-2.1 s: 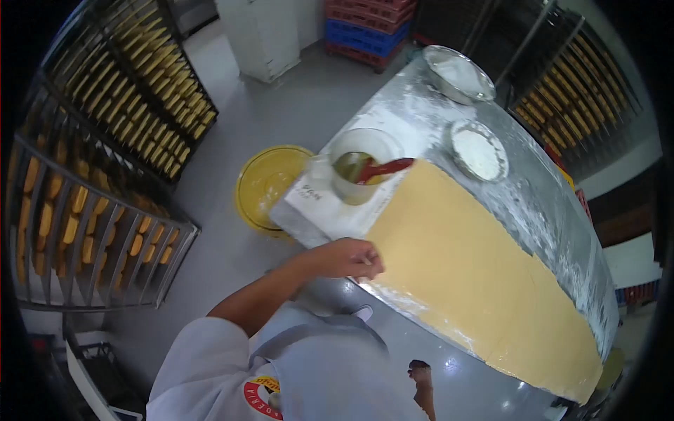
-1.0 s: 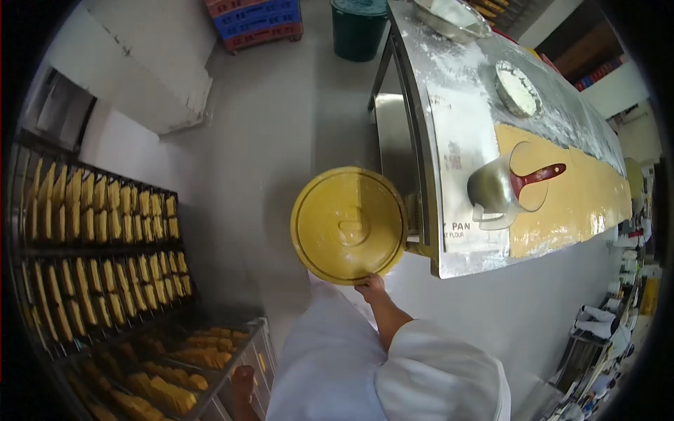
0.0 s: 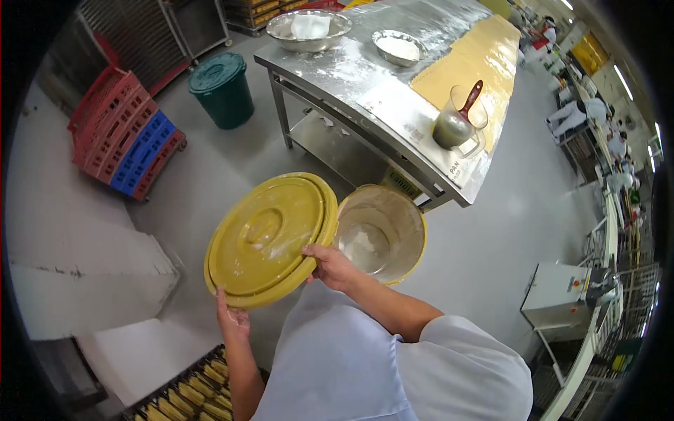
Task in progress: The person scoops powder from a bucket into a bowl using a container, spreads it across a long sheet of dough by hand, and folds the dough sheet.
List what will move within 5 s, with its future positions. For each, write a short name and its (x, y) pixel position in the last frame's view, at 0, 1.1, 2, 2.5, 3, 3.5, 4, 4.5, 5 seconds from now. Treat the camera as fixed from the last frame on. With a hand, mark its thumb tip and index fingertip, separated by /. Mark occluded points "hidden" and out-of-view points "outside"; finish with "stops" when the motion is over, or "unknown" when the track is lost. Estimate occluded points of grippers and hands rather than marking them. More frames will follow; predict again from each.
yellow bucket lid: (270, 238) (349, 160) stops
large steel mixing bowl: (309, 31) (309, 31) (332, 51) (331, 56) (343, 53) stops
white plastic jug scoop: (310, 25) (310, 25) (337, 45) (367, 38) (406, 156) (348, 277) (270, 322) (291, 319) (330, 313)
small floury steel bowl: (364, 248) (364, 248) (364, 248) (364, 248) (364, 248) (364, 248) (360, 251) (364, 238) (372, 228)
left hand: (222, 290)/(224, 284) (206, 200)/(203, 199) (293, 46)/(294, 47) (301, 55)/(304, 59) (312, 104)/(311, 106) (350, 214)/(351, 215) (338, 238)/(342, 239) (378, 229)/(379, 232) (375, 194)/(374, 196)
right hand: (305, 248)/(299, 249) (335, 170)/(330, 178) (323, 34)/(339, 29) (357, 30)/(361, 34) (401, 171)/(404, 178) (343, 283)/(332, 287) (267, 317)/(262, 315) (284, 319)/(280, 316) (318, 321)/(313, 320)

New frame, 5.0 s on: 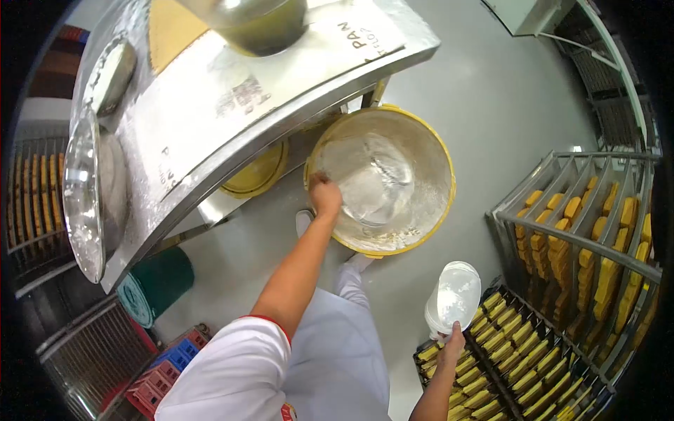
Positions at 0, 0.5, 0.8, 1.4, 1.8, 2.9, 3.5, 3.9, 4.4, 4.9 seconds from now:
white plastic jug scoop: (454, 299) (460, 289) (466, 286) (390, 206) (409, 180) (362, 196) (381, 183) (435, 190) (210, 101) (120, 29)
small floury steel bowl: (366, 184) (387, 189) (312, 214) (265, 177) (253, 167) (253, 167) (253, 167) (253, 167) hidden hidden
left hand: (326, 176)/(326, 176) (371, 202)/(363, 197) (322, 278)/(311, 268) (262, 174)/(256, 170) (314, 163)/(309, 162) (324, 166)/(306, 158) (241, 307)/(231, 297) (223, 344)/(216, 342) (184, 310)/(184, 303) (161, 322)/(168, 322)
right hand: (457, 323)/(451, 320) (465, 314)/(457, 311) (470, 315)/(464, 311) (382, 204)/(402, 211) (386, 172)/(396, 180) (371, 195)/(380, 196) (418, 212)/(415, 208) (485, 271)/(473, 259) (41, 281)/(81, 232) unknown

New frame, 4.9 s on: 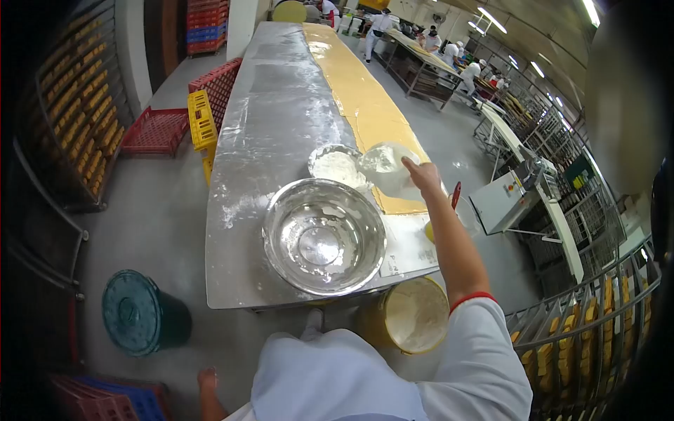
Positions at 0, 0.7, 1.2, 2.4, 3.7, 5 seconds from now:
white plastic jug scoop: (391, 171) (359, 146) (368, 127) (459, 320) (399, 323) (453, 323)
left hand: (212, 364)/(216, 367) (232, 371)/(229, 375) (227, 357)/(229, 361) (424, 284)/(429, 268) (418, 273)/(405, 250) (419, 274)/(416, 252)
right hand: (406, 159)/(413, 178) (355, 158)/(366, 147) (362, 153)/(374, 141) (470, 324)/(470, 334) (393, 322)/(396, 326) (458, 341)/(455, 340)

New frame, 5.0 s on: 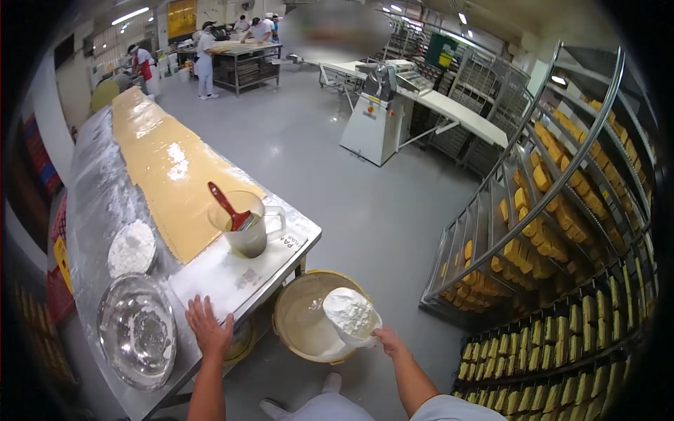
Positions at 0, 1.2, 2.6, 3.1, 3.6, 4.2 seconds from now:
white plastic jug scoop: (352, 316) (157, 333) (96, 312) (297, 321) (328, 311) (340, 305)
left hand: (229, 318)/(206, 299) outside outside (255, 374)/(251, 367) (284, 314)/(273, 315) (289, 315)/(277, 308)
right hand: (372, 332)/(369, 330) (167, 323)/(185, 323) (109, 327)/(117, 308) (324, 323)/(333, 322) (330, 310)/(335, 320) (330, 306)/(337, 311)

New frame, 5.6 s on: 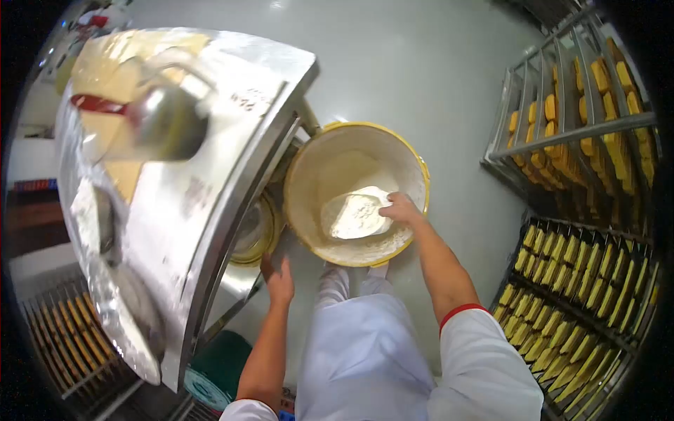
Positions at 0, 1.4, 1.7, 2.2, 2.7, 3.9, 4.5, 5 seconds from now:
white plastic jug scoop: (358, 214) (74, 355) (69, 377) (87, 353) (388, 197) (360, 194) (344, 195) (363, 202)
left hand: (286, 260)/(265, 252) (262, 388)/(269, 389) (262, 387)/(271, 388) (254, 360)/(260, 358) (292, 273)/(290, 272) (296, 209)/(288, 212) (295, 211)/(283, 212) (293, 253)/(266, 246)
right hand: (382, 211)/(388, 204) (102, 370)/(87, 364) (90, 388)/(78, 384) (103, 393)/(125, 364) (384, 212)/(399, 200) (350, 196)/(361, 200) (361, 197)/(369, 196) (391, 224)/(392, 219)

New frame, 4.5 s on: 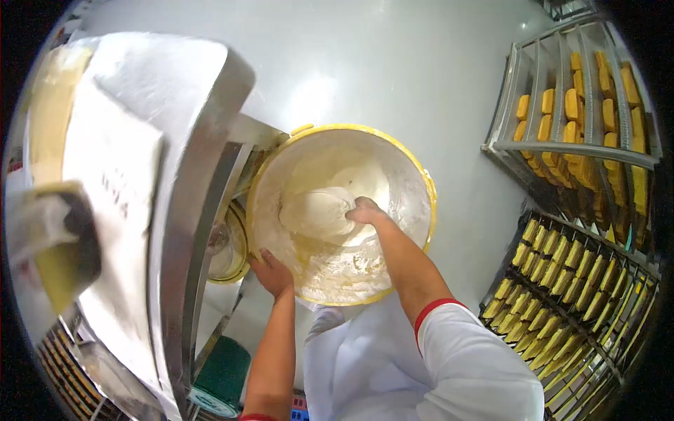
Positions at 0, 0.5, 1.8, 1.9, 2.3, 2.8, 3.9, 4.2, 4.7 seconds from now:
white plastic jug scoop: (324, 212) (350, 238) hidden hidden hidden hidden (366, 208) (366, 180) (353, 203)
left hand: (264, 250)/(251, 249) (269, 310)/(235, 301) (273, 407)/(282, 405) (281, 408)/(284, 405) (300, 417)/(308, 417) (281, 411)/(287, 411) (263, 270)/(250, 265) (267, 260)/(253, 256) (267, 256)/(255, 253)
right hand: (346, 215)/(356, 209) (386, 268)/(388, 255) unknown

